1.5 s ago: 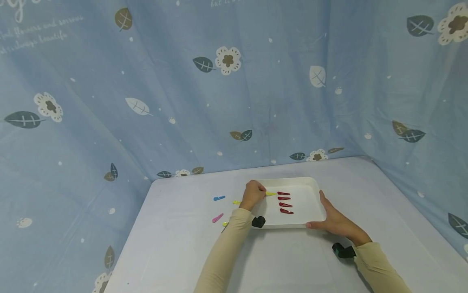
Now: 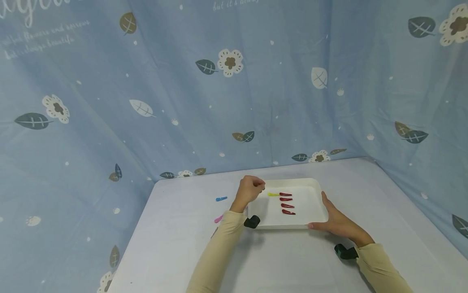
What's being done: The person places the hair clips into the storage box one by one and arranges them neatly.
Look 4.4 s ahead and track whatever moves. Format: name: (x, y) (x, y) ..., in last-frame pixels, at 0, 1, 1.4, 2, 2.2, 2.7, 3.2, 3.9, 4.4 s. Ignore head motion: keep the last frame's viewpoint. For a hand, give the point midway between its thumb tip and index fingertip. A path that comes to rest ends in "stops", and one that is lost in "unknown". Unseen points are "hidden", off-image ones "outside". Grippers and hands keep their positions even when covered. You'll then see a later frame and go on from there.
left hand: (263, 187) (238, 183) (232, 187) (231, 195) (232, 198) (234, 201) stops

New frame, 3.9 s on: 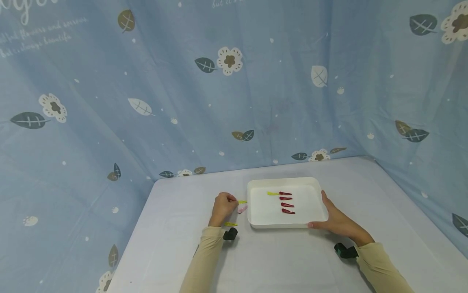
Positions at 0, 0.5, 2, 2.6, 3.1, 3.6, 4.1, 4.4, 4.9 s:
yellow hair clip: (242, 202) (241, 201) (247, 190) (254, 187) (260, 186) (265, 187) (269, 190) (270, 191) (271, 194)
left hand: (234, 204) (234, 201) (239, 190) (248, 187) (253, 187) (259, 188) (263, 191) stops

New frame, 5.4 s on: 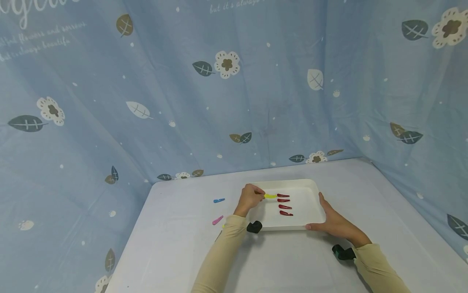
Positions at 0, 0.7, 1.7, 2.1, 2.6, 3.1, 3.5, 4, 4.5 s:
left hand: (263, 197) (264, 199) (264, 200) (265, 201) (264, 201) (264, 199) (262, 194) (250, 189) (235, 191)

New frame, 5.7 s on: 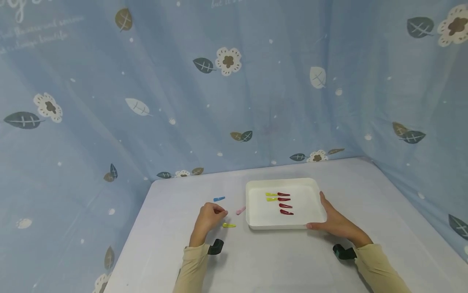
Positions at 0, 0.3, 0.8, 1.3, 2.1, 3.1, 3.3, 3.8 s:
yellow hair clip: (229, 225) (229, 225) (229, 226) (232, 226) (233, 222) (238, 207) (241, 205) (250, 198)
left hand: (224, 216) (224, 219) (224, 224) (225, 227) (227, 223) (232, 207) (234, 205) (244, 198)

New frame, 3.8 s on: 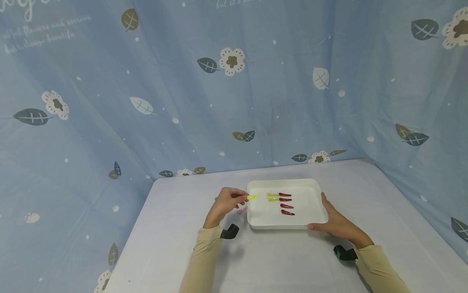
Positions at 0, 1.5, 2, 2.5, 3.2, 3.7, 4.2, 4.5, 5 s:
yellow hair clip: (252, 197) (269, 196) (271, 198) (272, 199) (273, 203) stops
left hand: (246, 198) (263, 198) (265, 199) (266, 200) (267, 204) (267, 205) (267, 206) (266, 205) (260, 195)

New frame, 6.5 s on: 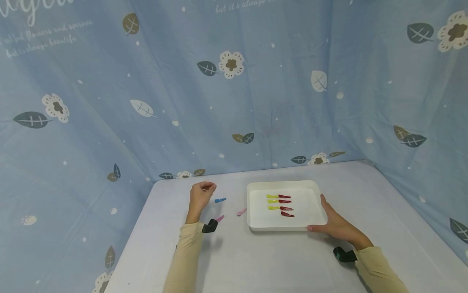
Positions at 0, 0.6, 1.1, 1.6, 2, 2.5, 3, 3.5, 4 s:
blue hair clip: (220, 200) (220, 200) (221, 200) (221, 200) (221, 199) (220, 199) (221, 197) (226, 196) (235, 194)
left hand: (213, 187) (211, 195) (212, 200) (213, 203) (214, 204) (213, 203) (215, 201) (220, 198) (229, 196)

